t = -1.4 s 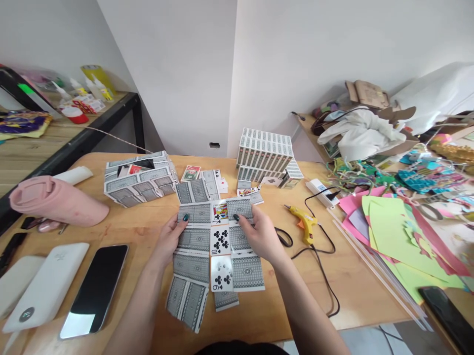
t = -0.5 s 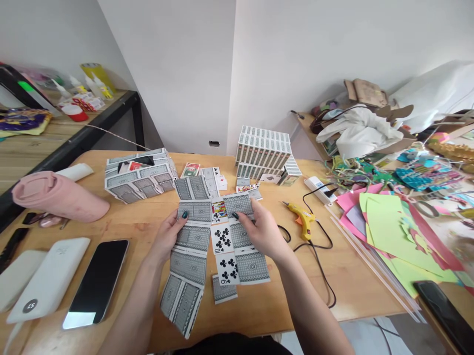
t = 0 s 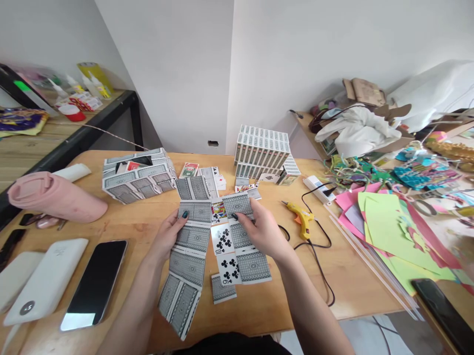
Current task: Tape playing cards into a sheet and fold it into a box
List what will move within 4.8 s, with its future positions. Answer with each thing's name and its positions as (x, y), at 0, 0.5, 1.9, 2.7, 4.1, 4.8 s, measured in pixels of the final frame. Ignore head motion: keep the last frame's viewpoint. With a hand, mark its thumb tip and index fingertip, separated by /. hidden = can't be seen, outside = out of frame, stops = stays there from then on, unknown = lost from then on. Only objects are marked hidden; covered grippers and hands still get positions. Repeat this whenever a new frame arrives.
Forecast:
taped playing card sheet: (212, 245) (212, 243) (215, 237) (215, 228) (201, 213) (201, 212)
left hand: (191, 217)/(193, 210) (191, 215)/(193, 210) (188, 214)/(189, 207) (188, 210)/(188, 204) (171, 200)/(170, 193) (171, 200)/(170, 192)
right hand: (238, 215)/(234, 208) (239, 213)/(233, 205) (239, 209)/(234, 201) (238, 208)/(236, 203) (225, 238)/(219, 247) (225, 234)/(219, 238)

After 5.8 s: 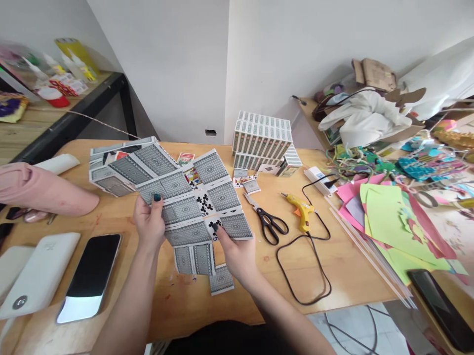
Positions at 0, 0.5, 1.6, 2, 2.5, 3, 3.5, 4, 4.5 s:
taped playing card sheet: (195, 205) (196, 205) (204, 194) (208, 194) (204, 198) (212, 198) (212, 206) stops
left hand: (160, 196)/(157, 187) (158, 199)/(152, 188) (194, 220)/(189, 205) (197, 219)/(191, 204) (197, 221)/(193, 210) (212, 219)/(213, 213) (185, 210)/(177, 197) (196, 199)/(194, 194) (195, 200)/(196, 199)
right hand: (219, 227)/(213, 227) (221, 224)/(216, 219) (230, 210)/(230, 198) (233, 212)/(232, 201) (229, 219)/(222, 215) (237, 213)/(233, 209) (248, 210)/(243, 213) (243, 211)/(241, 213) (247, 213)/(245, 218)

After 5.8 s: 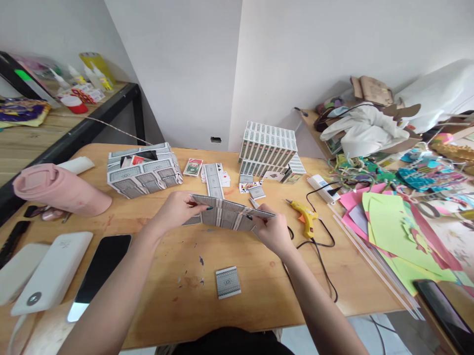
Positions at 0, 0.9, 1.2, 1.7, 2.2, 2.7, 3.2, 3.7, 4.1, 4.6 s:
left hand: (207, 207)/(208, 206) (210, 208)/(209, 210) (209, 211)/(210, 209) (209, 211)/(209, 211) (209, 209)/(209, 209) (208, 210)/(209, 210) (208, 214)/(208, 216) stops
right hand: (257, 218)/(257, 222) (247, 211)/(248, 210) (252, 220)/(250, 209) (262, 219)/(246, 207) (271, 230)/(261, 182) (242, 211)/(242, 209) (245, 214)/(246, 213) stops

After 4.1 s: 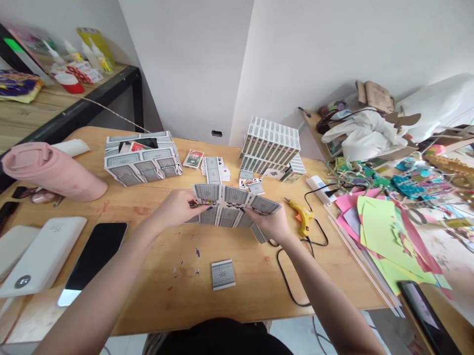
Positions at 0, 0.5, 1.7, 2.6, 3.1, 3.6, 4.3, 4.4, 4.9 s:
left hand: (207, 207)/(207, 208) (207, 207)/(206, 207) (209, 206)/(211, 201) (211, 205)/(212, 200) (211, 205)/(213, 199) (211, 206)/(211, 203) (207, 206)/(206, 207) stops
right hand: (246, 209)/(245, 208) (245, 209)/(244, 206) (256, 209)/(252, 208) (256, 208)/(250, 204) (262, 211)/(254, 207) (263, 212)/(257, 213) (261, 215)/(255, 216) (259, 216)/(253, 215) (256, 213)/(251, 212)

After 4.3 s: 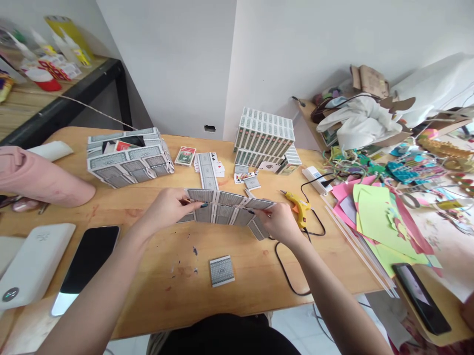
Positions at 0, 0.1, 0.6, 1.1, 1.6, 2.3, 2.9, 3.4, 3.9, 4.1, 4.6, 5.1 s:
taped playing card sheet: (223, 208) (223, 208) (224, 207) (224, 209) (224, 208) (216, 203) (211, 224) (212, 232) (219, 226) stops
left hand: (201, 205)/(200, 205) (200, 204)/(201, 203) (201, 204)/(200, 206) (202, 206)/(202, 206) (202, 205)/(203, 205) (160, 183)/(167, 171) (191, 220)/(188, 213) (191, 205)/(194, 207) (190, 196)/(190, 201) (193, 195)/(193, 198) (209, 206)/(205, 200) (209, 202)/(205, 198)
right hand: (256, 210)/(250, 211) (254, 211)/(248, 211) (252, 209)/(247, 207) (247, 213)/(243, 212) (247, 212)/(243, 211) (244, 218)/(230, 206) (231, 203)/(233, 190) (233, 203)/(231, 191) (237, 200)/(238, 186) stops

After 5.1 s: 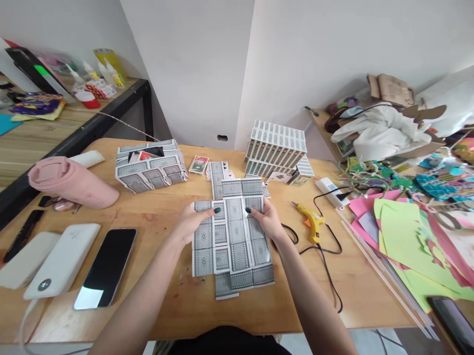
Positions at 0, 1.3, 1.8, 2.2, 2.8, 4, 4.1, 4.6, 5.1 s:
taped playing card sheet: (231, 235) (232, 230) (232, 227) (229, 234) (229, 233) (229, 228) (230, 228) (232, 225) (229, 216)
left hand: (219, 211)/(216, 206) (222, 223)/(220, 216) (224, 224)/(221, 214) (217, 211)/(214, 205) (218, 209)/(213, 203) (223, 207)/(220, 198) (223, 207)/(221, 198) (224, 206)/(221, 198) (220, 216)/(219, 208)

